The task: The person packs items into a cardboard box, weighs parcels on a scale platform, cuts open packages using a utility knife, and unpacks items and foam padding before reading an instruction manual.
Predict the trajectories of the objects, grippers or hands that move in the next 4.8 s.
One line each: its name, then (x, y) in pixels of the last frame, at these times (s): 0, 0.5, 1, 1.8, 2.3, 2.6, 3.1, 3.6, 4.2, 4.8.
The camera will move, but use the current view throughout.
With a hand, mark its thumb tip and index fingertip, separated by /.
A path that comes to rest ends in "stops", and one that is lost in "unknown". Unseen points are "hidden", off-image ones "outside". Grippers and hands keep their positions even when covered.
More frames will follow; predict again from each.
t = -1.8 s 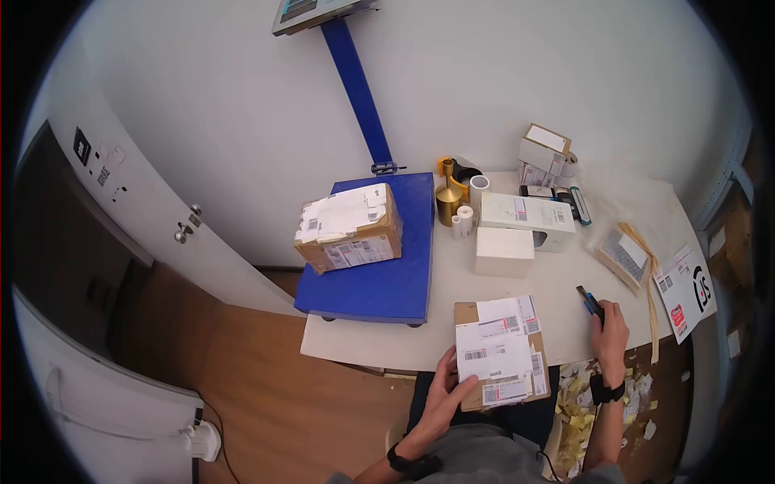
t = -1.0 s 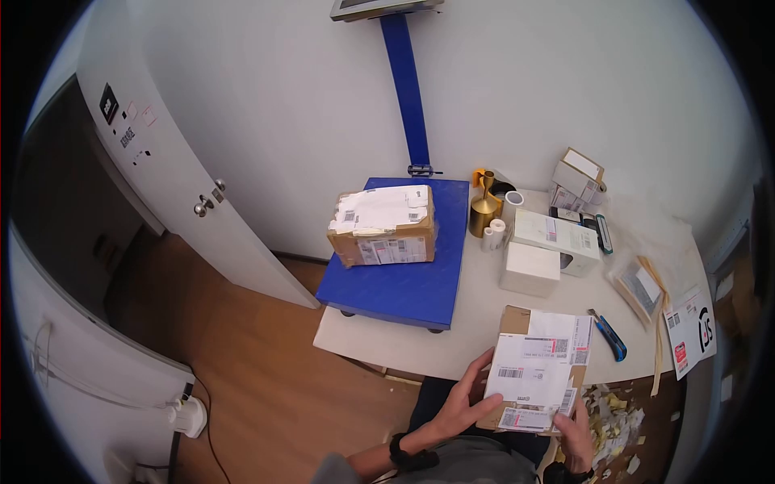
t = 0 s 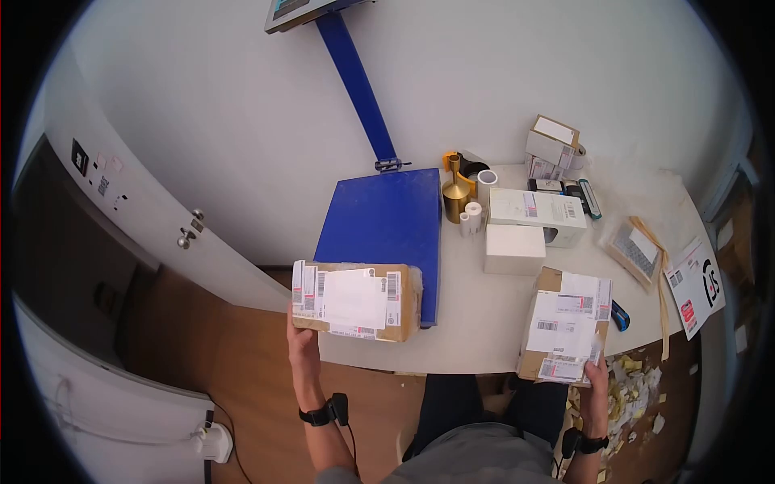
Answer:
cardboard parcel covered with white shipping labels: (566, 327) (566, 325) (564, 325) (575, 333) (562, 321) (561, 317) (586, 327) (396, 234) (383, 226) (383, 226)
cardboard parcel wrapped in clear tape: (356, 300) (374, 338) (376, 346) (496, 349) (495, 324) (494, 316) (502, 314) (510, 315) (493, 311) (606, 281)
left hand: (307, 324)/(303, 291) (313, 353)/(330, 329) (321, 368)/(335, 343) (454, 320)/(465, 307) (483, 336)/(464, 300) (476, 324)/(470, 296) (480, 324)/(472, 294) (490, 323)/(483, 294) (469, 327)/(469, 298) (481, 336)/(482, 308)
right hand: (589, 364)/(589, 339) (590, 361)/(588, 340) (590, 361)/(586, 340) (617, 351)/(596, 352) (604, 338)/(601, 322) (602, 339)/(601, 323) (610, 363)/(624, 333) (438, 209)/(438, 206) (518, 354)/(545, 320) (647, 313)/(628, 293)

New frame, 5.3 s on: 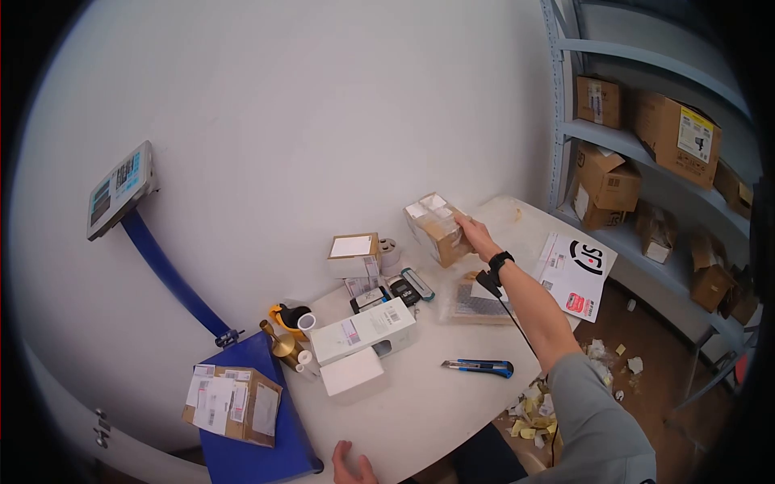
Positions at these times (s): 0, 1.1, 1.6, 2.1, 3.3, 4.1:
blue and black utility knife: (480, 367) (472, 365) (477, 348) (481, 346) (491, 345) (491, 345)
right hand: (456, 217)/(455, 223) (490, 372)/(495, 357) (496, 354)/(498, 340) (503, 349)/(505, 336) (557, 289)/(575, 284) (602, 311)/(599, 317)

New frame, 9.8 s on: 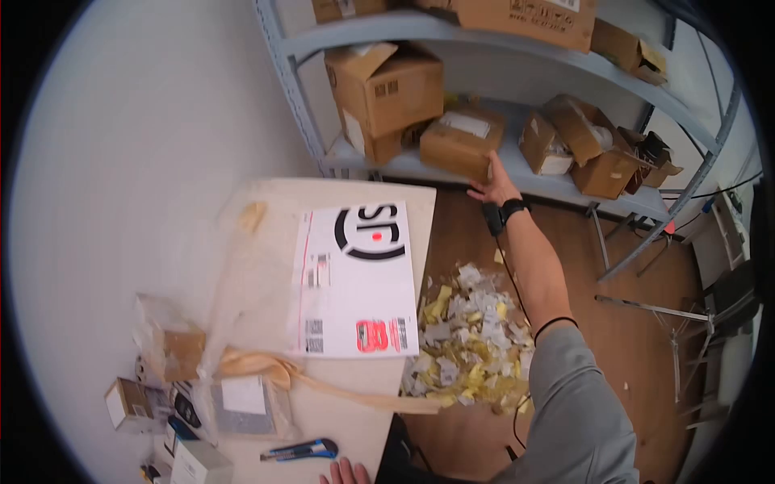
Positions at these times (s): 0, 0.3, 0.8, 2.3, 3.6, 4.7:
large brown cardboard box with white label: (461, 143) (465, 156) (509, 239) outside stops
left hand: outside outside/(355, 466) outside/(354, 475) outside outside outside
right hand: (485, 156)/(484, 170) (496, 165)/(487, 182) (576, 289)/(542, 283) outside outside outside

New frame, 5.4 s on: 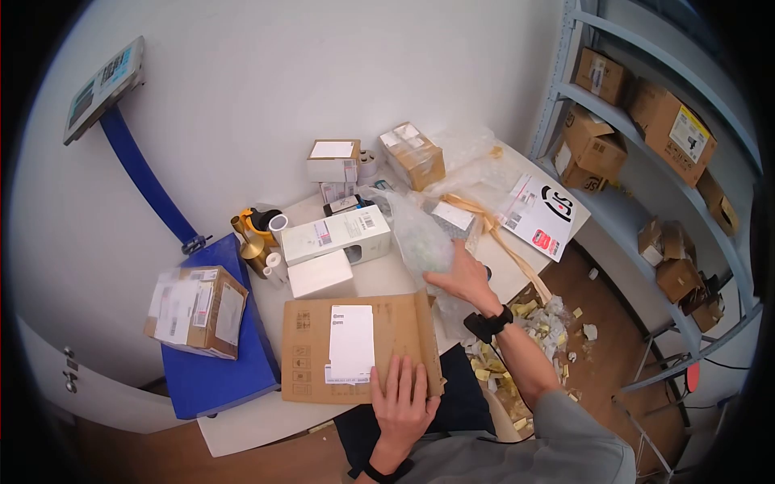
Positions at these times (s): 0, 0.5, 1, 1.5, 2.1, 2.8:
cardboard parcel covered with white shipping labels: (197, 311) (197, 311) (197, 311) (198, 311) (182, 342) (171, 336)
large brown cardboard box with white label: (360, 347) (375, 344) (348, 373) (369, 336) (358, 308) (315, 300)
bubble wrap bundle: (424, 246) (406, 240) stops
left hand: (429, 391)/(418, 369) (412, 400)/(403, 377) (265, 406)/(288, 394) (214, 330)/(174, 302) (204, 387)/(149, 361) (188, 350)/(152, 360)
right hand: (429, 278)/(455, 243) (470, 305)/(478, 279) (425, 381)/(415, 295) (414, 384)/(406, 350) (392, 368)/(398, 328) (362, 363)/(378, 291)

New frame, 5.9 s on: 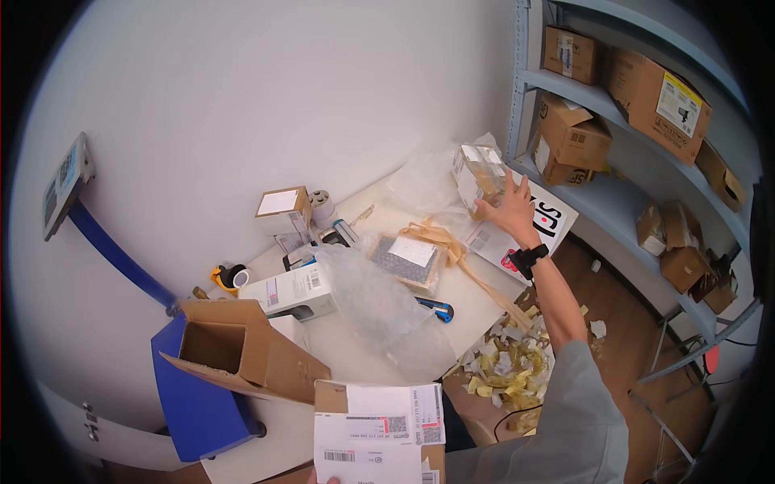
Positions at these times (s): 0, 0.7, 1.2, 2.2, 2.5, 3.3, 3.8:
cardboard parcel covered with white shipping labels: (379, 438) (406, 264) (375, 182) (338, 212) stops
large brown cardboard box with white label: (246, 351) (246, 351) (246, 351) (246, 351) (246, 353) (235, 434) (171, 397)
left hand: outside (435, 368)/(428, 356) (307, 455)/(293, 446) (305, 448)/(285, 438) (271, 444)/(234, 432) outside/(183, 475) (159, 458)/(161, 454)
right hand: (483, 205)/(509, 173) (467, 277)/(451, 271) (406, 167)/(401, 175) (311, 365)/(304, 268) (287, 415)/(280, 326) (298, 445)/(260, 445) (190, 399)/(165, 396)

